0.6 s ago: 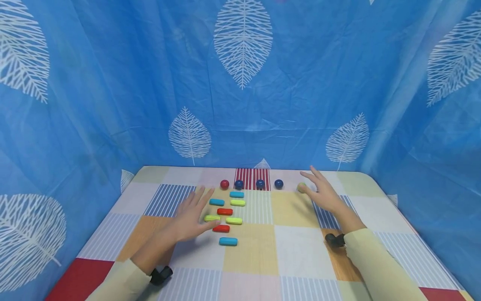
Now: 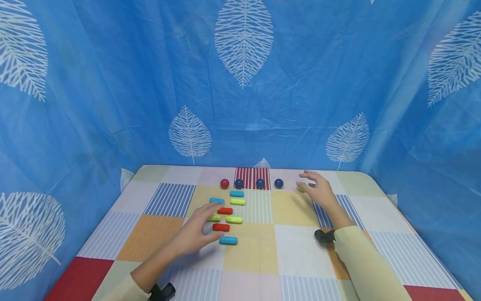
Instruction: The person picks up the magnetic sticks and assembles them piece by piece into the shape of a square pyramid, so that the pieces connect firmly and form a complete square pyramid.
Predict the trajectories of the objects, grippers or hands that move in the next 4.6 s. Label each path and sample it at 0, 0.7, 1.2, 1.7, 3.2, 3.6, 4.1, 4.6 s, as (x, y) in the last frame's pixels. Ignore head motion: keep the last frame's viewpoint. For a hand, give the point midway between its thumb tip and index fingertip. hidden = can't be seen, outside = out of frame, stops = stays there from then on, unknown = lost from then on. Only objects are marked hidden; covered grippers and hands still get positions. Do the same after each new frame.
green magnetic ball: (301, 186) (301, 186) (301, 187) (301, 187) (300, 193) (297, 199) (293, 212) (293, 223)
light blue magnetic stick: (228, 241) (228, 241) (230, 241) (231, 242) (243, 233) (251, 223) (263, 220) (272, 222)
left hand: (226, 220) (230, 239) (230, 244) (233, 246) (246, 237) (254, 225) (265, 223) (274, 226)
right hand: (301, 179) (302, 183) (302, 185) (302, 185) (301, 191) (297, 198) (293, 212) (293, 223)

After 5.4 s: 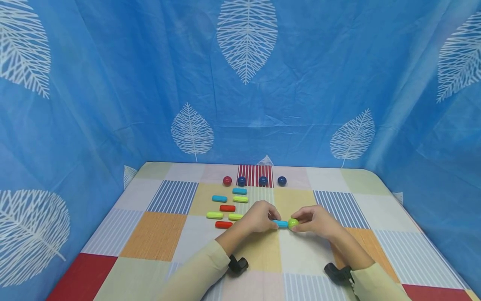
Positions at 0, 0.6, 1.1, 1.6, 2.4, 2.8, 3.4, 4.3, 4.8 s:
dark blue magnetic ball: (264, 181) (264, 181) (264, 181) (264, 180) (266, 186) (270, 193) (270, 209) (271, 221) (271, 222)
left hand: (281, 226) (270, 191) (267, 181) (269, 180) (270, 186) (274, 192) (276, 211) (274, 224) (257, 216)

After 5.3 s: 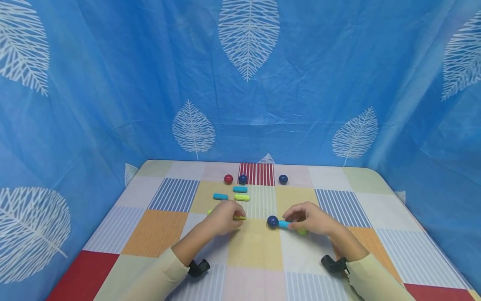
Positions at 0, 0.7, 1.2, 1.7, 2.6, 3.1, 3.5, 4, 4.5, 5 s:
green magnetic ball: (303, 229) (308, 238) (308, 243) (303, 246) (298, 246) stops
light blue magnetic stick: (286, 225) (293, 228) (296, 230) stops
dark blue magnetic ball: (272, 222) (282, 218) (287, 218) (290, 218) (293, 218) stops
red magnetic stick: hidden (226, 223) (225, 224) (225, 226) (237, 224) (253, 218) (263, 216) (273, 215) (279, 215) (281, 215)
left hand: (246, 222) (231, 226) (228, 229) (229, 230) (240, 227) (257, 222) (267, 219) (278, 218) (283, 217) (284, 217)
right hand: (288, 224) (292, 226) (294, 228) stops

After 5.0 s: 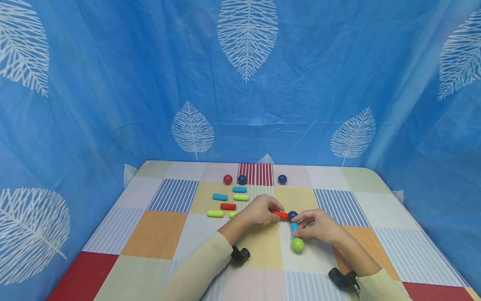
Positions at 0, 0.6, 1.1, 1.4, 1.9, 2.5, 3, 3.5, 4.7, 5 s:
dark blue magnetic ball: (283, 179) (283, 179) (283, 179) (283, 179) (282, 180) (282, 186) (278, 186) (275, 192) (262, 211) (265, 215)
left hand: (283, 216) (281, 192) (284, 180) (286, 178) (288, 181) (288, 186) (283, 187) (280, 192) (268, 214) (270, 218)

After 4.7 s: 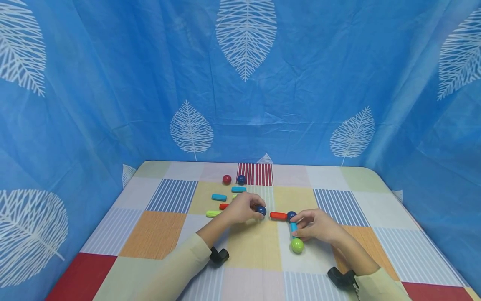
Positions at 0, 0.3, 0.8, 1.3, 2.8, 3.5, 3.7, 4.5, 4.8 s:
green magnetic ball: (297, 245) (297, 245) (296, 245) (296, 247) (259, 237) stops
light blue magnetic stick: (294, 230) (294, 230) (294, 230) (294, 231) (275, 239) stops
dark blue magnetic ball: (292, 216) (292, 216) (292, 216) (293, 217) (290, 239) stops
red magnetic stick: (278, 215) (278, 215) (278, 216) (279, 216) (289, 224) stops
dark blue magnetic ball: (261, 212) (264, 215) (265, 215) (265, 216) (287, 213) stops
left hand: (267, 214) (269, 218) (268, 217) (267, 224) (266, 241) (260, 231) (251, 220) (243, 216) (243, 216)

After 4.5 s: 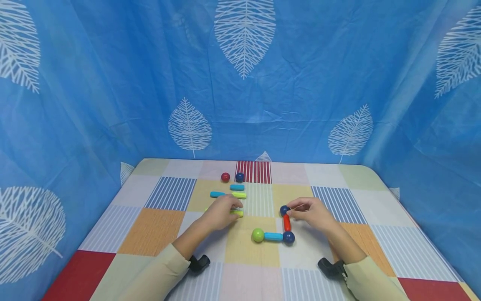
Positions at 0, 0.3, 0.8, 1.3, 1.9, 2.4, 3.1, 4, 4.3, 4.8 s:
yellow-green magnetic stick: (237, 212) (237, 212) (236, 213) (241, 213) (255, 210) (262, 208) (271, 209) stops
left hand: (242, 213) (241, 214) (240, 214) (247, 216) (260, 214) (267, 212) (275, 212) (259, 191) (247, 181) (245, 174)

